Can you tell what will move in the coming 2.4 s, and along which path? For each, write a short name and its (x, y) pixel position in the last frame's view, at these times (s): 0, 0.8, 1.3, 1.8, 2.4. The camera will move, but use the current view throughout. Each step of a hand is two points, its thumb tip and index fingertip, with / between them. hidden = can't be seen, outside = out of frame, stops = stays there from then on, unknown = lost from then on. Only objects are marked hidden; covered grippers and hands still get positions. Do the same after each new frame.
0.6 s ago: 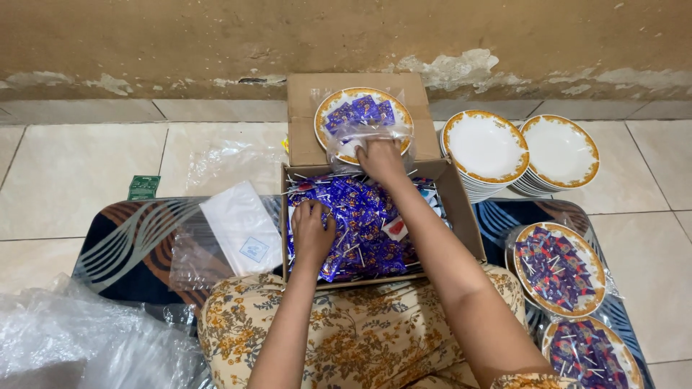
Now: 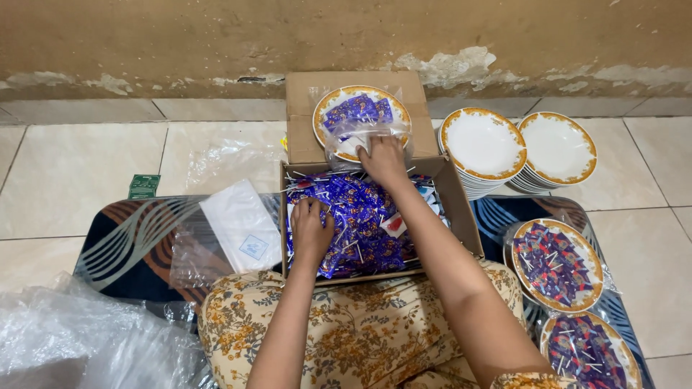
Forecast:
purple-wrapped lollipop: hidden hidden (360, 211) (361, 209) (366, 143)
left hand: (328, 217)/(325, 213) (317, 211)/(322, 205) (318, 195)/(318, 187) (332, 208)/(328, 202) (332, 217)/(330, 210)
right hand: (358, 149)/(370, 139) (373, 223)/(370, 212) (370, 218)/(367, 210) (371, 215)/(369, 211) (377, 171)/(370, 155)

